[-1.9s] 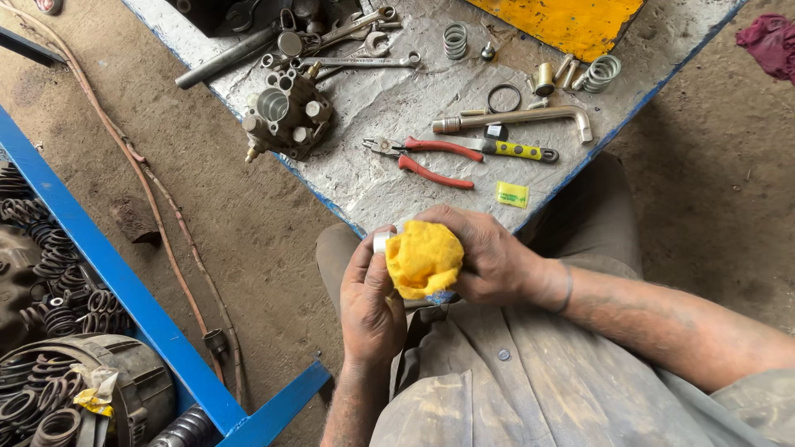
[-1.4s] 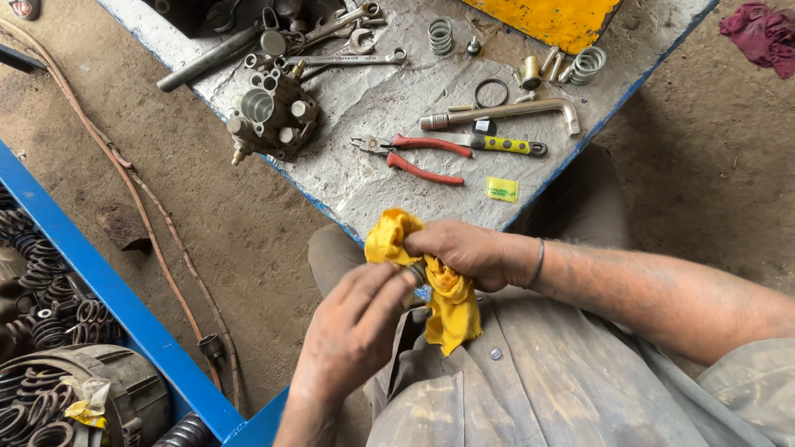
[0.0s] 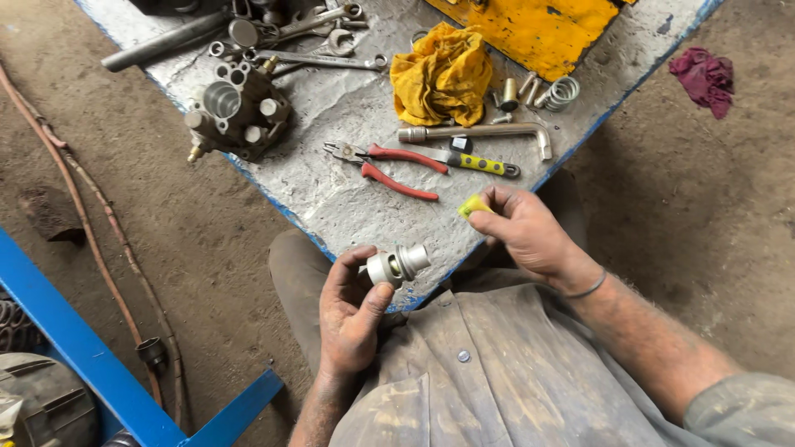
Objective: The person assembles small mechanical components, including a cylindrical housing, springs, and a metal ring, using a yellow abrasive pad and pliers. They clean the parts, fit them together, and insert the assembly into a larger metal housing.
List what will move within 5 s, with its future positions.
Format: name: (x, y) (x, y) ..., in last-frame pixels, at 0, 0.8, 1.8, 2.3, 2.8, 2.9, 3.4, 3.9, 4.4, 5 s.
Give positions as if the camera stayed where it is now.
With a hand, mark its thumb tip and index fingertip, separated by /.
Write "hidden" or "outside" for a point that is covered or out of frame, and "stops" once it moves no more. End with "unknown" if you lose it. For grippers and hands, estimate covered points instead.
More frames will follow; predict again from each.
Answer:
silver cylindrical piston: (396, 264) (452, 261) (387, 272) (391, 278) (391, 277) (391, 277) (397, 278) (407, 284) (428, 286) (395, 262)
small yellow-green packet: (473, 206) (448, 207) (418, 252) (406, 260) (403, 260) (403, 259) (403, 258) (405, 259) (417, 256) (418, 247)
left hand: (390, 287)/(374, 248) (314, 351)/(316, 348) (392, 298)/(374, 259) (397, 307)/(377, 263) (392, 305)/(381, 270) (392, 306)/(383, 270) (386, 308)/(391, 283) (394, 309)/(402, 305) (412, 326)/(422, 313) (409, 292)/(375, 266)
right hand: (468, 214)/(469, 216) (442, 208)/(434, 214) (440, 251)/(431, 230) (426, 259)/(419, 243) (424, 256)/(416, 243) (424, 255)/(416, 244) (425, 251)/(416, 240) (425, 250)/(417, 245) (428, 247)/(420, 247) (426, 244)/(420, 236)

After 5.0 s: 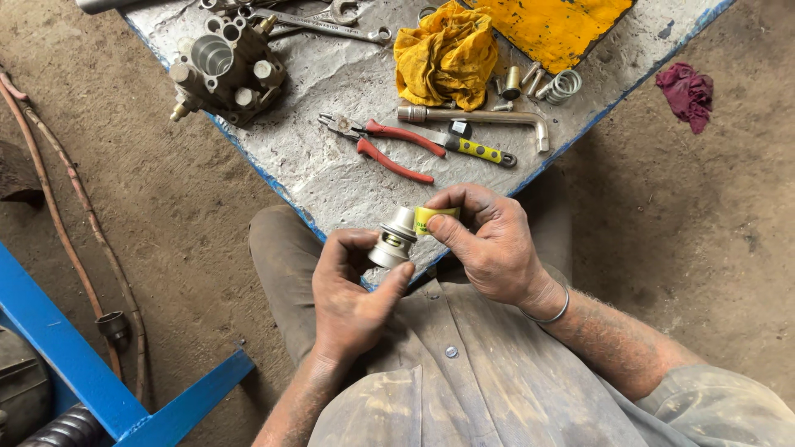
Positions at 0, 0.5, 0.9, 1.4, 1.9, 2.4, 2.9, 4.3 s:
silver cylindrical piston: (396, 238) (404, 247) (402, 240) (411, 241) (394, 233) (381, 232) (397, 238) (407, 248)
small yellow-green packet: (434, 220) (426, 224) (433, 224) (436, 221) (438, 220) (441, 190) (422, 213) (436, 199)
left hand: (407, 271)/(375, 242) (415, 275)/(382, 249) (411, 271)/(382, 248) (384, 253)/(395, 250) (359, 242)/(390, 234) (370, 255)/(364, 226) (391, 266)/(378, 230) (392, 282)/(383, 253)
right hand: (432, 222)/(426, 214) (425, 227)/(420, 219) (431, 227)/(427, 220) (433, 223)/(433, 215) (437, 222)/(439, 216) (447, 185)/(434, 181) (426, 213)/(424, 201) (443, 258)/(403, 227)

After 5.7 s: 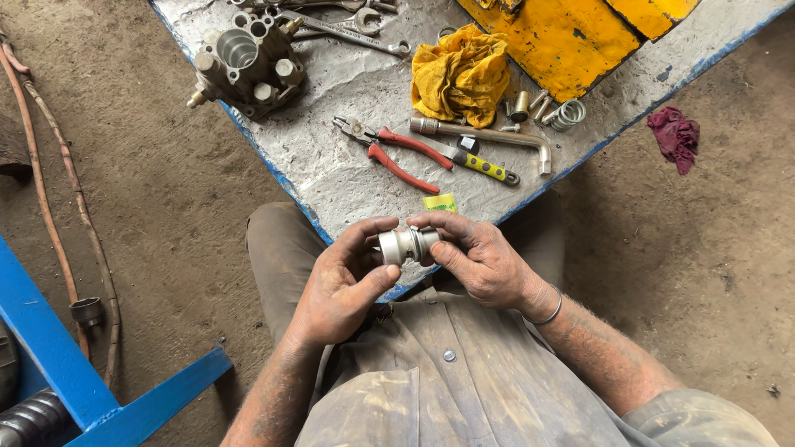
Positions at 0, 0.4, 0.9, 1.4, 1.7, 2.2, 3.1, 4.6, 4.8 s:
silver cylindrical piston: (409, 246) (394, 245) (402, 246) (413, 246) (401, 250) (400, 240) (400, 89) stops
large metal valve housing: (248, 67) (248, 67) (248, 67) (248, 67) (248, 67) (248, 67) (248, 67) (383, 224) (382, 222)
left hand: (392, 268)/(395, 223) (362, 230)/(387, 251) (380, 249)/(390, 233) (404, 257)/(397, 232) (373, 233)/(395, 256) (361, 227)/(398, 256) (270, 150)/(252, 132) (348, 231)/(376, 226) (348, 225)/(378, 223)
right hand: (434, 249)/(413, 225) (429, 270)/(407, 259) (433, 263)/(423, 227) (446, 248)/(432, 227) (430, 263)/(425, 243) (417, 248)/(426, 199) (388, 92)/(389, 29) (437, 253)/(412, 197) (440, 251)/(405, 205)

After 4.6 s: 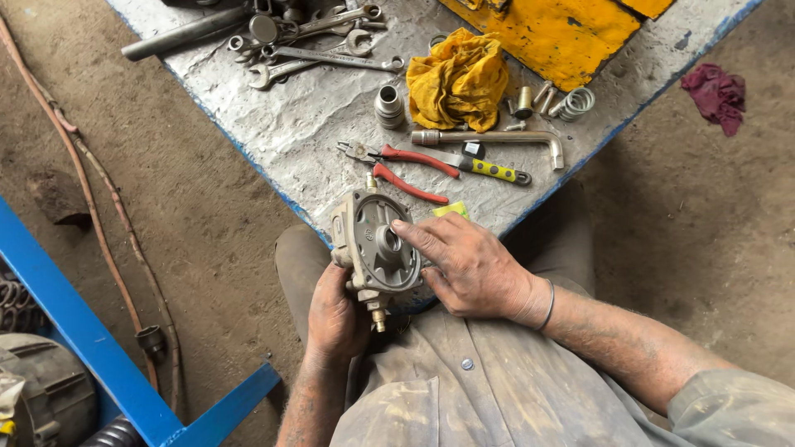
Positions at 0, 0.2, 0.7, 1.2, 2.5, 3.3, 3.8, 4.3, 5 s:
small yellow-green packet: (451, 211) (451, 211) (451, 211) (448, 220) (411, 229) (442, 214) stops
large metal valve housing: (376, 246) (373, 245) (344, 244) (359, 253) (379, 257) (368, 255) (347, 248) (343, 270) (364, 271)
left hand: (343, 257)/(371, 248) (341, 253)/(371, 246) (315, 260)/(339, 254) (328, 263)/(354, 254) (351, 269)/(375, 258) (330, 257)/(347, 252) (323, 263)/(330, 232) (327, 299)/(315, 243) (319, 265)/(348, 255)
right hand: (430, 272)/(393, 221) (432, 269)/(388, 229) (464, 210)/(457, 186) (449, 226)/(453, 212) (417, 230)/(418, 223) (421, 266)/(390, 254) (426, 298)/(377, 253) (427, 340)/(364, 273) (427, 294)/(385, 280)

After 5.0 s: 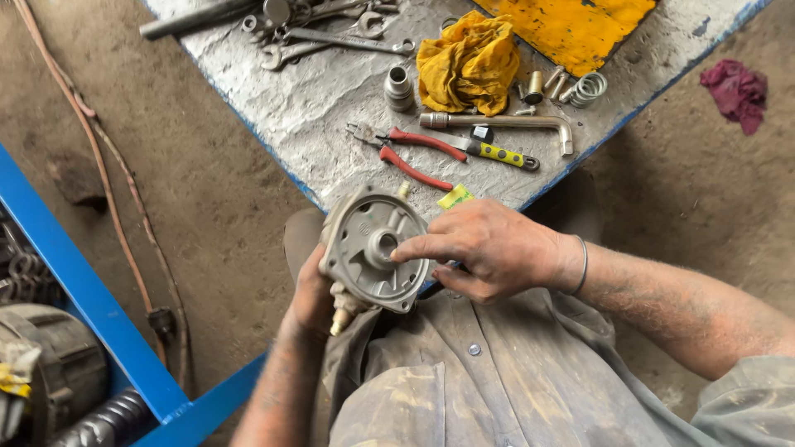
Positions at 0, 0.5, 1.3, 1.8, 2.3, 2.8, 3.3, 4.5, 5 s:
small yellow-green packet: (455, 197) (455, 197) (455, 197) (455, 195) (441, 221) (409, 227) (439, 209) (474, 196) (474, 196)
large metal valve housing: (375, 252) (385, 275) (343, 253) (344, 257) (369, 255) (388, 258) (386, 258) (388, 255) (379, 266)
left hand: (331, 243)/(360, 235) (348, 251)/(389, 260) (338, 292)/(315, 226) (300, 281)/(341, 247) (333, 275)/(366, 252) (352, 267)/(392, 254) (348, 274)/(385, 256) (349, 265)/(388, 255) (332, 260)/(370, 253)
right hand: (439, 272)/(397, 255) (454, 279)/(405, 268) (466, 298)/(384, 234) (459, 205)/(453, 173) (443, 227)/(440, 221) (407, 230)/(406, 220) (435, 211)/(436, 199) (437, 258)/(402, 240) (439, 251)/(398, 256)

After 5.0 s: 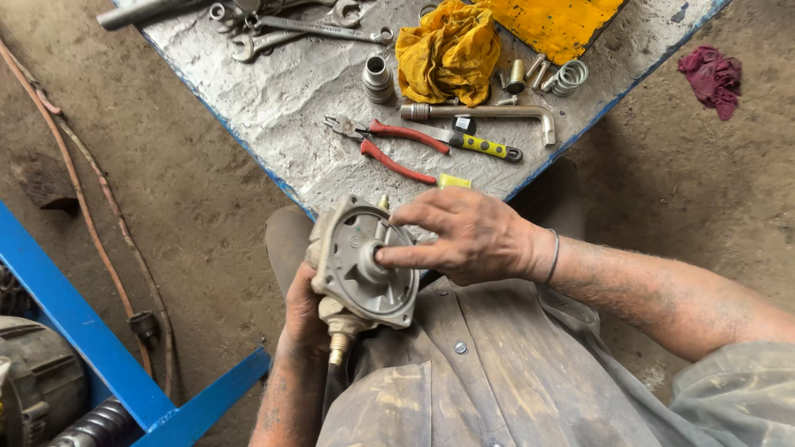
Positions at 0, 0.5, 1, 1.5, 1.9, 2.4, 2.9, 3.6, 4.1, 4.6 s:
silver cylindrical piston: (378, 77) (378, 77) (378, 77) (378, 77) (378, 77) (397, 85) (446, 165) (457, 245) (472, 258) (390, 305)
large metal valve housing: (364, 264) (351, 270) (344, 263) (383, 246) (348, 281) (348, 277) (350, 271) (368, 275) stops
left hand: (316, 261)/(355, 252) (355, 307)/(330, 251) (352, 299)/(314, 254) (369, 343)/(295, 291) (267, 300)/(334, 257) (287, 300)/(323, 261) (290, 283)/(337, 254) (308, 290)/(356, 260) (309, 288)/(361, 260) (324, 308)/(373, 275)
right hand: (425, 249)/(383, 256) (437, 304)/(366, 268) (402, 318)/(363, 246) (457, 199)/(382, 208) (386, 209)/(364, 245) (385, 103)/(401, 37) (441, 181)/(434, 148) (464, 250)/(434, 201) (475, 284)/(461, 221) (409, 331)/(400, 284)

